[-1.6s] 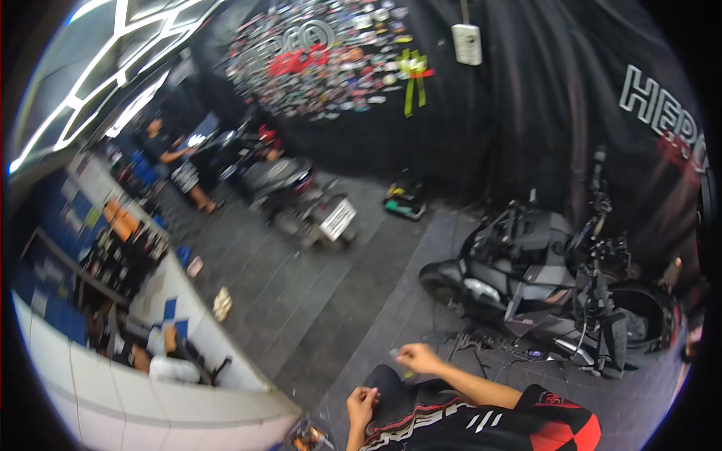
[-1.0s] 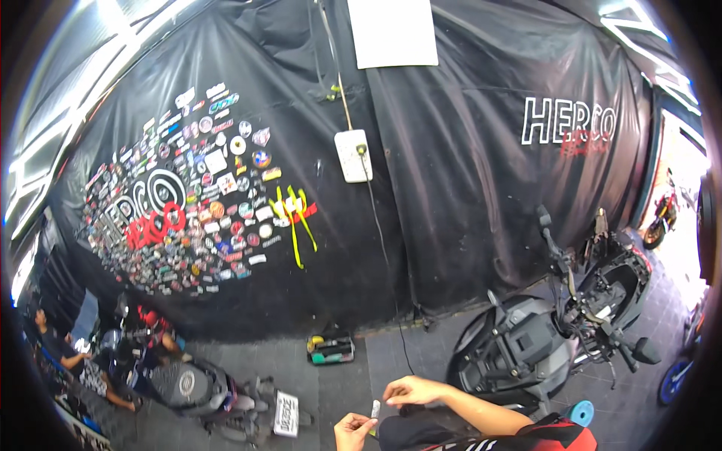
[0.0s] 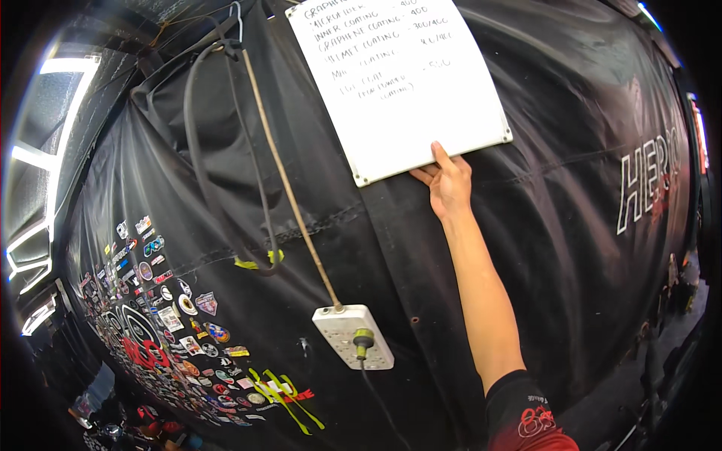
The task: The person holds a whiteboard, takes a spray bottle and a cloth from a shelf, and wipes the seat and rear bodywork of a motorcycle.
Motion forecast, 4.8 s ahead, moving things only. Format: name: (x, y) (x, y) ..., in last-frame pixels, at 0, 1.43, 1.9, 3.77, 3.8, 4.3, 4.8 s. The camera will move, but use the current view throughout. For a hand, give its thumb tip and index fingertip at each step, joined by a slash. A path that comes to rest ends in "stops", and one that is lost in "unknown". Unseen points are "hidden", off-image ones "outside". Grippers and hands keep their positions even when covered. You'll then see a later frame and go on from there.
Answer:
whiteboard with handwritten price list: (400, 79) (453, 405) hidden hidden hidden hidden hidden
left hand: outside (328, 365)/(323, 363) outside unknown
right hand: (438, 141)/(428, 141) outside/(507, 450) outside unknown

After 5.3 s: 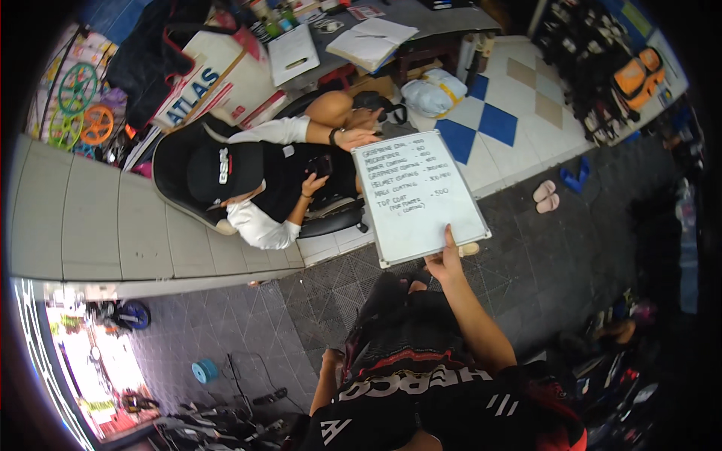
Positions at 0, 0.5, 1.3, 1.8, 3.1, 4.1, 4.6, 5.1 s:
whiteboard with handwritten price list: (421, 196) (443, 153) (640, 194) stops
small flat grey strip: hidden hidden (617, 314) (653, 295) (674, 239) (648, 291) (620, 320) (623, 315)
left hand: (344, 359)/(343, 358) (370, 293)/(366, 290) (613, 311)/(614, 308) (652, 287)/(652, 285) (677, 235)/(676, 234) (657, 273)/(656, 272) (650, 221)/(649, 216) (649, 222)/(648, 217)
right hand: (449, 225)/(438, 221) (459, 202)/(442, 198) (623, 314)/(617, 316) (656, 302)/(652, 301) (674, 245)/(670, 242) (647, 296)/(646, 297) (619, 323)/(618, 323) (623, 316)/(622, 317)

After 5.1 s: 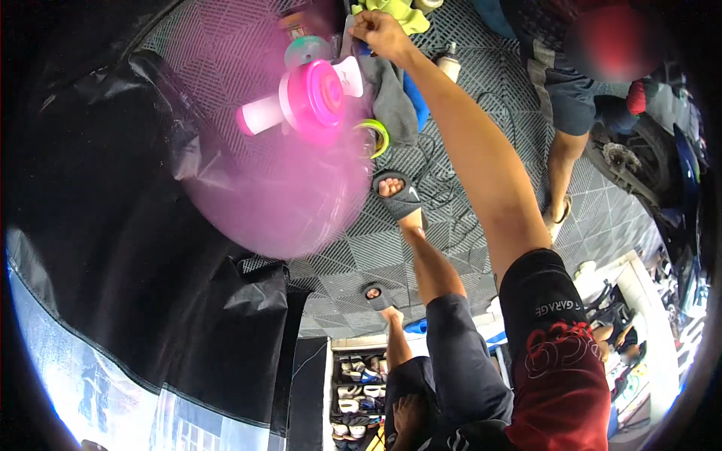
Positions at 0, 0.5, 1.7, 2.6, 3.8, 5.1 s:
small flat grey strip: (347, 36) (425, 123) hidden hidden hidden hidden
left hand: (412, 397)/(407, 396) (411, 397)/(404, 392) (317, 443)/(319, 440) (256, 412)/(257, 408) (385, 406)/(378, 402) (652, 272)/(649, 267)
right hand: (348, 33)/(348, 29) (420, 121)/(415, 115) (328, 406)/(335, 401) (317, 424)/(324, 416) (457, 409)/(448, 407) (649, 306)/(644, 308)

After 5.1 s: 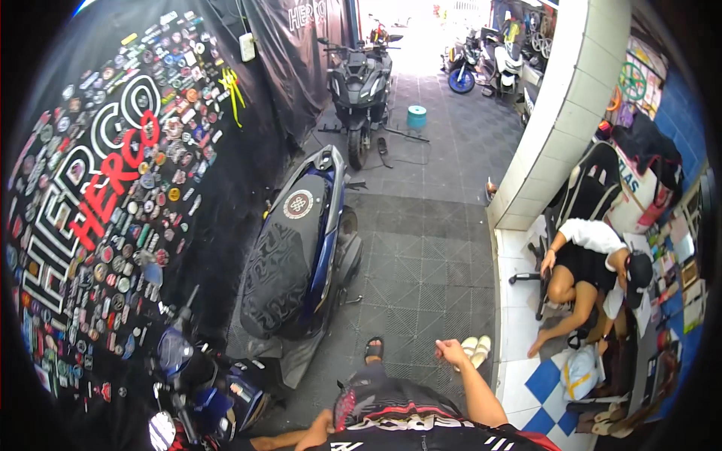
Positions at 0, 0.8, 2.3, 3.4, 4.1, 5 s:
left hand: (343, 407)/(339, 412) (370, 237)/(367, 244) (416, 111)/(415, 114) (472, 142)/(474, 146) (486, 186)/(490, 184) (483, 334)/(481, 329)
right hand: (440, 342)/(441, 354) (441, 154)/(444, 155) (475, 120)/(476, 123) (437, 106)/(436, 107) (393, 153)/(394, 153) (349, 293)/(352, 293)

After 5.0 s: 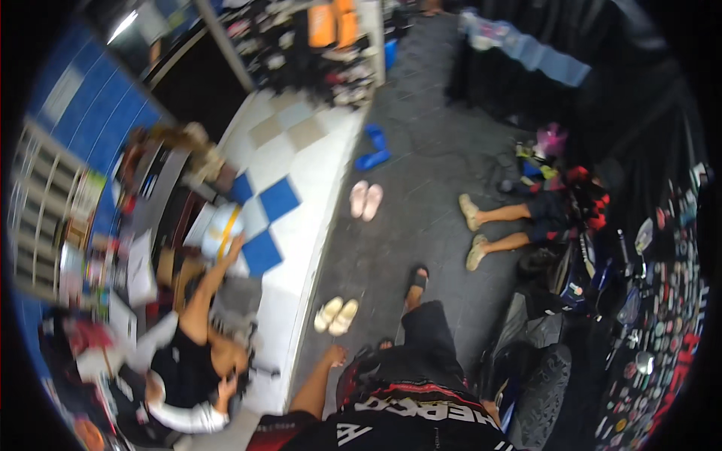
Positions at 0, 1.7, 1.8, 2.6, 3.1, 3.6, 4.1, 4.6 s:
left hand: (349, 350)/(350, 355) (423, 61)/(422, 64) (423, 59)/(422, 62) (443, 27)/(440, 31) (443, 17)/(442, 21) stops
right hand: (476, 401)/(472, 401) (451, 16)/(451, 19) (450, 17)/(450, 20) (430, 7)/(430, 9) (419, 1)/(415, 2) outside outside (401, 6)/(403, 8)

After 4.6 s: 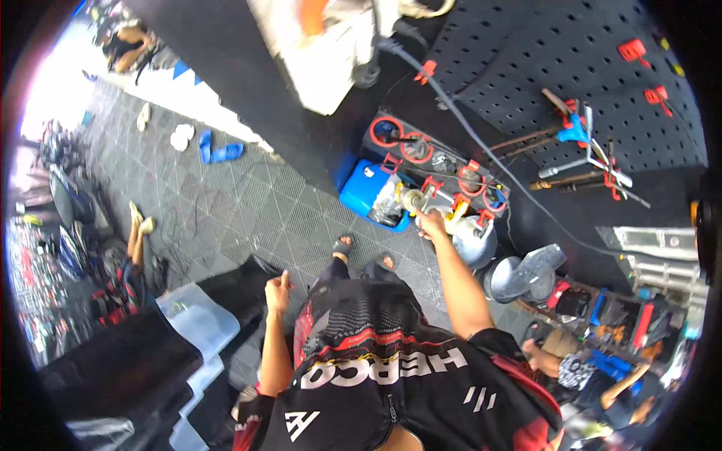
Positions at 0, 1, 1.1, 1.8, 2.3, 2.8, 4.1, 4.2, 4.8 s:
small flat grey strip: hidden (505, 341) (516, 353) (546, 403) (560, 421) (569, 427) (584, 438) stops
translucent beige spray bottle: (414, 202) (479, 341) (497, 354) (552, 399) (566, 420) (572, 430) (586, 438) stops
left hand: (289, 269)/(292, 285) (454, 335)/(485, 314) (471, 348)/(503, 328) (524, 331)/(524, 310) (555, 350)/(548, 342) (552, 354)/(548, 349) (544, 409)/(538, 409) (536, 415)/(530, 415) (530, 417)/(528, 415)
right hand: (417, 208)/(424, 219) (495, 349)/(485, 352) (505, 367)/(502, 365) (545, 395)/(555, 401) (559, 416)/(565, 426) (568, 425)/(574, 429) (584, 436)/(589, 432) stops

